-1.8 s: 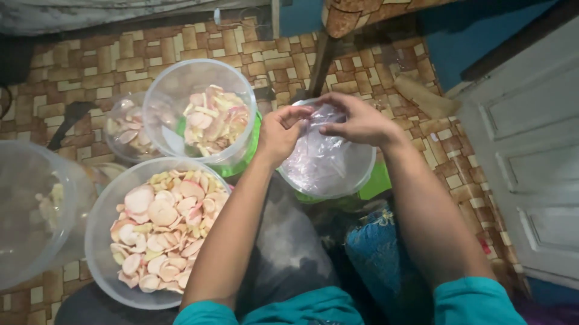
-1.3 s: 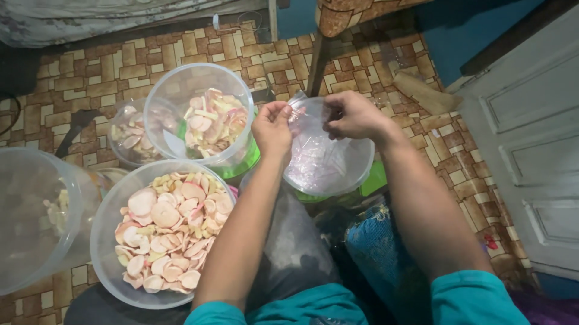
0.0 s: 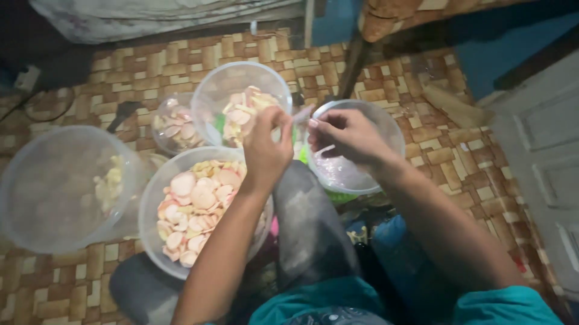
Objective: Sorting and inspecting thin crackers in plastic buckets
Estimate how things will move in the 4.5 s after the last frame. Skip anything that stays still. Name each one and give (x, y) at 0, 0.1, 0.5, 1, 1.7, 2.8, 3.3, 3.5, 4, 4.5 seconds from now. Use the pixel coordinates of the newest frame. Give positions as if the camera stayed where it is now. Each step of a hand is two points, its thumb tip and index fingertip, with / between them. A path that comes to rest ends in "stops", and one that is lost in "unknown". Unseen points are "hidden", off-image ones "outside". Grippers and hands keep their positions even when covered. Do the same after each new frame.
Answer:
small clear plastic bag: (301, 121) (286, 134) (205, 216) (184, 235) (159, 239) (145, 234) (159, 230) (153, 238) (149, 242) (156, 233)
short yellow cracker stick: hidden hidden hidden hidden hidden hidden (163, 235) (158, 239) (148, 249) (156, 230)
left hand: (290, 118)/(283, 112) (276, 141)/(276, 139) (217, 234)/(197, 211) (178, 236)/(177, 229) (178, 259)/(137, 227) (146, 248)/(126, 228) (163, 252)/(145, 231) (173, 264)/(154, 233) (142, 234)/(151, 231) (159, 244)/(152, 215)
right hand: (309, 122)/(310, 130) (287, 128)/(289, 136) (208, 197)/(213, 205) (188, 236)/(191, 231) (174, 223)/(160, 222) (224, 208)/(224, 204) (179, 226)/(171, 225) (164, 230)/(151, 225) (157, 251)/(153, 228) (165, 234)/(154, 228)

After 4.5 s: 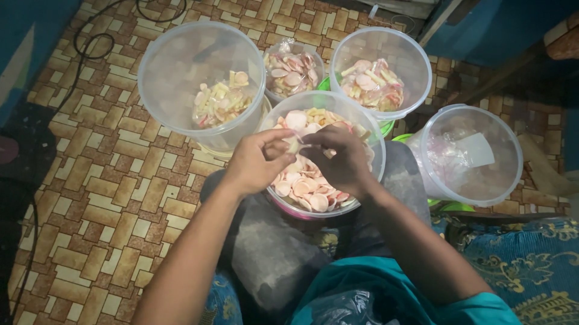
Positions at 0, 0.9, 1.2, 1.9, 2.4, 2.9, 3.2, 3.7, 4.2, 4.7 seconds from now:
small clear plastic bag: (295, 147) (293, 146) (276, 133) (293, 137) (296, 142) (295, 144) (295, 145) (290, 141) (291, 149) (289, 149)
short yellow cracker stick: (291, 145) (277, 150) (262, 134) (278, 139) (284, 145) (283, 148) (284, 147) (280, 139) stops
long yellow cracker stick: hidden hidden hidden (336, 126) (314, 136) (309, 138) (308, 141) (303, 143) hidden hidden
left hand: (291, 158)/(292, 130) (285, 163)/(290, 145) (272, 143)/(269, 137) (284, 154)/(279, 130) (285, 160)/(283, 136) (292, 163)/(289, 137) (289, 160)/(286, 137) (293, 148)/(281, 125) (290, 137)/(287, 129) (289, 135)/(285, 128)
right hand: (305, 151)/(302, 141) (318, 157)/(316, 145) (339, 167)/(325, 163) (338, 131)/(335, 114) (323, 136)/(316, 130) (319, 139)/(315, 135) (314, 143)/(310, 137) (310, 151)/(305, 136) (300, 148)/(296, 137) (300, 152)/(302, 141)

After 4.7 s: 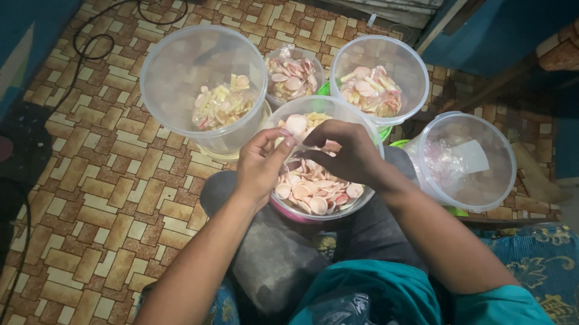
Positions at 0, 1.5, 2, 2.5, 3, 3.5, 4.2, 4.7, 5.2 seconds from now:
small clear plastic bag: (292, 152) (289, 148) (294, 144) (294, 144) (296, 145) (272, 129) (266, 126) (268, 126) (287, 136)
short yellow cracker stick: (280, 143) (281, 150) (276, 150) (278, 149) (288, 163) (263, 148) (257, 146) (258, 146) (273, 155)
long yellow cracker stick: hidden (285, 141) (286, 137) (289, 136) (286, 139) (261, 119) (255, 116) (258, 117) (276, 128)
left hand: (292, 138)/(288, 131) (300, 152)/(267, 118) (287, 156)/(272, 131) (289, 153)/(290, 138) (292, 147)/(287, 133) (265, 123)/(255, 110) (259, 122)/(249, 112) (264, 123)/(254, 113) (282, 134)/(273, 120)
right hand: (303, 154)/(305, 144) (310, 154)/(307, 155) (317, 145)/(308, 144) (319, 139)/(312, 140) (322, 143)/(314, 137) (340, 154)/(334, 151) (320, 150)/(314, 148) (316, 139)/(314, 133) (337, 115)/(345, 106)

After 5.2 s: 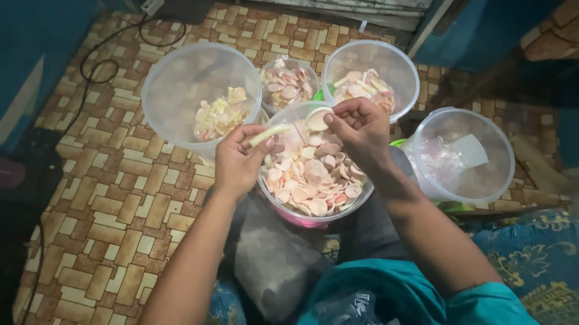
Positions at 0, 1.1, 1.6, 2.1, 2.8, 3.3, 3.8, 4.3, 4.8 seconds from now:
small clear plastic bag: (280, 141) (281, 146) (285, 151) (284, 155) (284, 156) (284, 157) (289, 149) (290, 148) (280, 145)
short yellow cracker stick: (268, 160) (274, 162) (278, 171) (278, 175) (276, 180) (275, 180) (283, 167) (284, 167) hidden
long yellow cracker stick: (269, 134) (270, 137) (273, 142) (271, 146) (272, 147) (273, 148) (280, 143) (281, 142) (266, 141)
round pale pink cracker: (318, 119) (293, 140) (292, 144) (288, 156) (285, 165) (283, 167) (292, 154) (292, 153) (281, 153)
left hand: (274, 139)/(266, 127) (274, 142)/(266, 132) (281, 144)/(279, 132) (282, 146)/(278, 135) (291, 148)/(284, 141) (289, 147)/(280, 135) (288, 152)/(277, 127) (282, 146)/(274, 130) (277, 142)/(265, 129)
right hand: (326, 117)/(333, 109) (293, 155)/(301, 122) (292, 158)/(294, 129) (293, 161)/(290, 134) (295, 155)/(291, 154) (293, 160)/(291, 155) (302, 145)/(305, 141) (301, 145)/(304, 143) (321, 132)/(324, 132)

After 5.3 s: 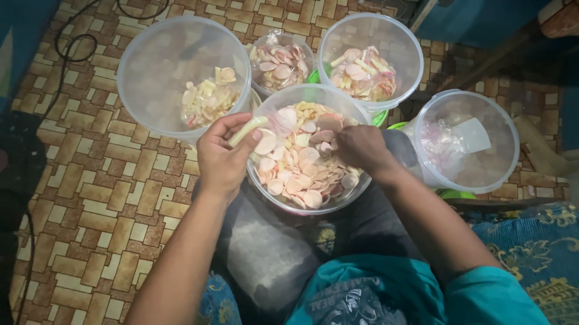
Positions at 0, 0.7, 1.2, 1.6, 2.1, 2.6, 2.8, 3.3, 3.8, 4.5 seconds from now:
right hand: (343, 149)/(348, 149) (327, 135)/(327, 128) (335, 129)/(329, 116) (312, 148)/(310, 150) (298, 146)/(300, 136) (300, 142)/(294, 125) (314, 134)/(308, 119) (310, 142)/(306, 127) (296, 149)/(299, 141) (310, 127)/(312, 114)

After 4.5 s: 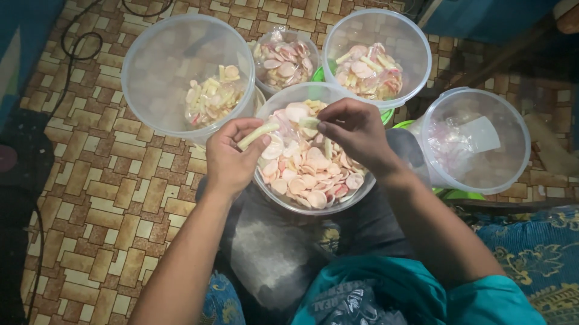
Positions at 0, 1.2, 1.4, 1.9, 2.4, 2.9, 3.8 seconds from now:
small clear plastic bag: (273, 138) (270, 141) (271, 141) (274, 140) (276, 141) (274, 140) (291, 150)
long yellow cracker stick: (258, 134) (254, 134) (255, 133) (258, 133) (264, 131) (263, 136) (289, 141)
curved yellow cracker stick: (309, 123) (280, 136) (283, 135) (285, 137) (291, 138) (288, 140) hidden
left hand: (269, 136)/(259, 120) (266, 130)/(249, 117) (269, 130)/(255, 121) (262, 128)/(256, 114) (273, 145)/(258, 109) (284, 146)/(262, 118) (282, 138)/(278, 128)
right hand: (314, 127)/(316, 115) (286, 156)/(295, 141) (288, 148)/(295, 137) (292, 149)/(293, 136) (296, 142)/(297, 133) (292, 143)/(295, 131) (310, 142)/(314, 125)

